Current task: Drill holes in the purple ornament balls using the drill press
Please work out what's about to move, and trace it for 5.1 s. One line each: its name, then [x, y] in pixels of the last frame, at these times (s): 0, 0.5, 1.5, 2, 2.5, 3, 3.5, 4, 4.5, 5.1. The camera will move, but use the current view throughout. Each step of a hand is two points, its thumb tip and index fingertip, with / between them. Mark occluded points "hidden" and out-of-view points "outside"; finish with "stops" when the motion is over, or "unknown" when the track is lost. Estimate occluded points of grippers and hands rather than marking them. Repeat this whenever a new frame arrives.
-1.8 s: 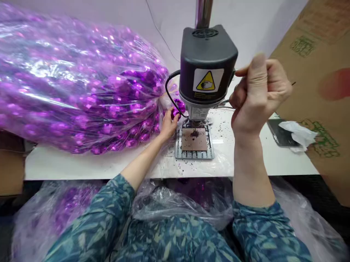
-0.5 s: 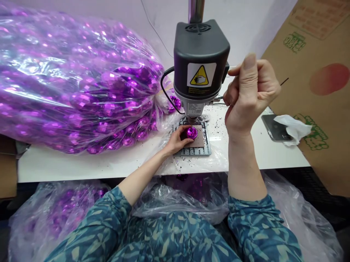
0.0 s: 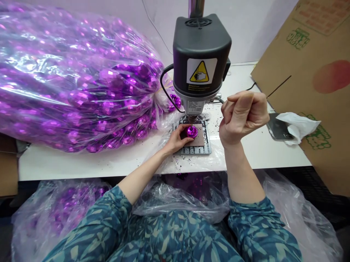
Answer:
drill press feed lever: [220, 100] [220, 105] [220, 95] [222, 95] [220, 96] [220, 96] [220, 97] [220, 101] [219, 106] [220, 93]
purple ornament ball: hidden hidden [172, 107] [171, 109] [180, 129] [189, 130] [192, 132] [192, 132] [192, 133] [192, 163]
left hand: [194, 139]/[191, 126] [194, 139]/[190, 126] [176, 114]/[178, 112] [175, 116]/[175, 110] [179, 127]/[178, 121] [191, 137]/[187, 124] [194, 139]/[192, 126] [195, 139]/[190, 127] [195, 139]/[190, 127] [194, 174]/[197, 160]
right hand: [245, 97]/[227, 103] [231, 121]/[221, 118] [263, 44]/[232, 78] [258, 47]/[230, 78] [259, 50]/[231, 77] [262, 48]/[232, 76] [256, 60]/[230, 82] [245, 101]/[226, 105] [233, 119]/[221, 118] [283, 29]/[234, 64]

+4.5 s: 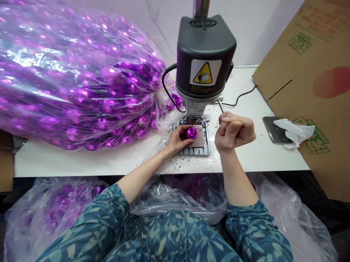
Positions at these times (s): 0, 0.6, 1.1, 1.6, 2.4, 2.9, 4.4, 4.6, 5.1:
drill press feed lever: [221, 107] [223, 94] [225, 92] [225, 92] [224, 94] [224, 95] [223, 100] [222, 101] [223, 104]
purple ornament ball: [192, 133] [191, 163] hidden hidden hidden hidden hidden hidden hidden
purple ornament ball: hidden hidden hidden [175, 106] [176, 132] [185, 126] [192, 132] stops
left hand: [196, 140]/[190, 127] [193, 175]/[197, 161] [176, 113]/[180, 108] [178, 115]/[178, 107] [172, 122]/[178, 127] [185, 127]/[181, 121] [195, 139]/[191, 127] stops
right hand: [236, 121]/[223, 119] [294, 29]/[239, 65] [266, 24]/[235, 64] [264, 26]/[235, 65] [271, 38]/[237, 66] [277, 38]/[237, 66] [257, 75]/[234, 93] [251, 91]/[231, 101] [239, 118]/[226, 115]

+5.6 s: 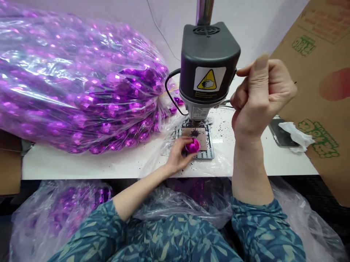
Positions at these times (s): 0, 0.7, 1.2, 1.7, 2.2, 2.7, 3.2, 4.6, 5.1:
purple ornament ball: hidden hidden [177, 130] [185, 133] [193, 136] [197, 136] [196, 137] [193, 193] hidden
left hand: [198, 156]/[195, 145] [175, 110]/[179, 108] [174, 128]/[174, 121] [186, 132]/[181, 126] [192, 138]/[188, 128] [198, 141]/[194, 130] [198, 141]/[193, 130] [179, 133]/[182, 132] unknown
right hand: [269, 48]/[238, 80] [266, 55]/[240, 80] [271, 58]/[239, 84] [274, 63]/[238, 83] [304, 37]/[240, 75] [292, 47]/[238, 74] [257, 97]/[235, 105] [269, 49]/[239, 78] [266, 52]/[240, 79]

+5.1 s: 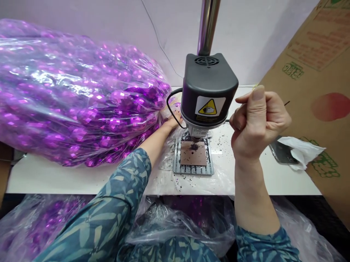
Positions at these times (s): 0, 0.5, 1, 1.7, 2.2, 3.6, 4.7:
drill press feed lever: [227, 121] [227, 122] [225, 123] [225, 124] [226, 126] [225, 128] [227, 120]
purple ornament ball: hidden hidden [169, 149] [177, 152] [184, 150] [193, 150] [189, 154]
right hand: [259, 87]/[236, 105] [258, 87]/[237, 105] [264, 85]/[237, 103] [269, 88]/[237, 105] [268, 90]/[237, 106] [251, 126]/[232, 128] [283, 45]/[236, 89]

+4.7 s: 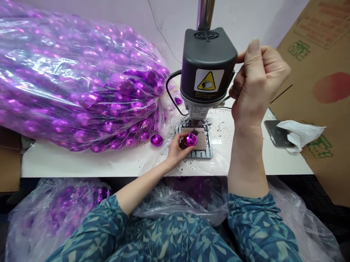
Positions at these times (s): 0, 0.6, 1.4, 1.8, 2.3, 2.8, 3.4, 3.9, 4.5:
drill press feed lever: [227, 98] [226, 99] [225, 99] [226, 98] [226, 100] [227, 101] [227, 101] [225, 105] [225, 108]
purple ornament ball: [190, 140] [183, 150] [198, 199] hidden hidden hidden hidden hidden hidden
purple ornament ball: [156, 140] [156, 140] [156, 140] [158, 138] [183, 135] [190, 134] [194, 135] stops
left hand: [195, 146]/[188, 135] [188, 158]/[184, 151] [182, 168]/[178, 162] [164, 141]/[159, 132] [186, 136]/[182, 129] [193, 139]/[188, 127] [198, 141]/[192, 130] stops
right hand: [286, 5]/[237, 65] [280, 1]/[240, 64] [274, 5]/[239, 64] [269, 8]/[240, 63] [295, 10]/[239, 65] [303, 21]/[237, 68] [286, 26]/[236, 70] [267, 73]/[235, 90] [250, 106]/[231, 110]

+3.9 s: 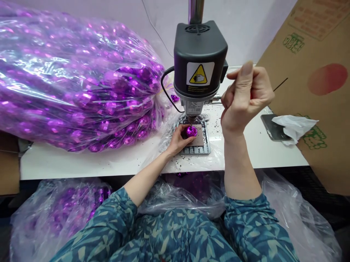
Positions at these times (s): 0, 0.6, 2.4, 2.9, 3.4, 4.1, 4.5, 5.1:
purple ornament ball: hidden hidden hidden hidden [175, 125] [190, 132] stops
right hand: [255, 63]/[228, 83] [242, 98]/[224, 103] [250, 48]/[229, 75] [251, 50]/[228, 78] [253, 55]/[228, 79] [256, 57]/[228, 79] [256, 57]/[228, 80] [245, 89]/[226, 99]

